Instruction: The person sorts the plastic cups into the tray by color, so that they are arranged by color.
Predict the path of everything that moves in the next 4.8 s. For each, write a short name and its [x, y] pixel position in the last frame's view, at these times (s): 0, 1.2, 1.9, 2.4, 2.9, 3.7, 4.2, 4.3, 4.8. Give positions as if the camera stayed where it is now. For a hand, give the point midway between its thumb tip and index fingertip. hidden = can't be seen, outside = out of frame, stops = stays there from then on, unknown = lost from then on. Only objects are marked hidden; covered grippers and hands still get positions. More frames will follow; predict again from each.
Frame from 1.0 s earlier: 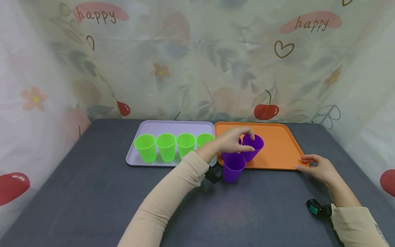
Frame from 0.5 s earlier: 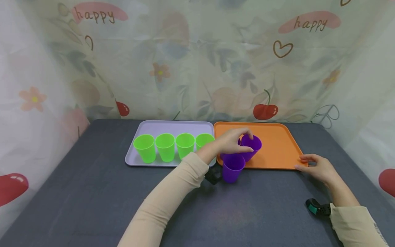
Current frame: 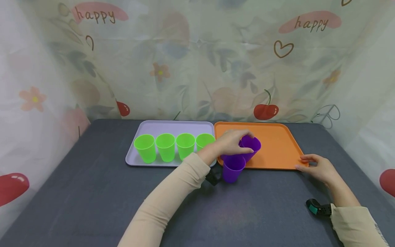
left hand: [251, 143] [251, 142] [240, 149] [236, 161] stops

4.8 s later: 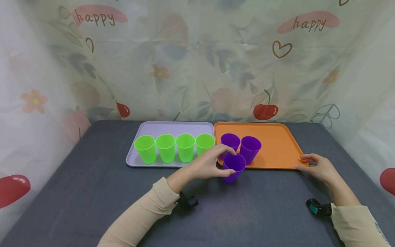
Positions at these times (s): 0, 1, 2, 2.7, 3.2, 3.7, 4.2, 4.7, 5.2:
purple plastic cup: [233, 168] [246, 168] [263, 163] [272, 155] [273, 151] [272, 150] [272, 151] [269, 151] hidden
left hand: [233, 163] [245, 163] [262, 160] [271, 153] [272, 149] [272, 148] [273, 150] [269, 148] unknown

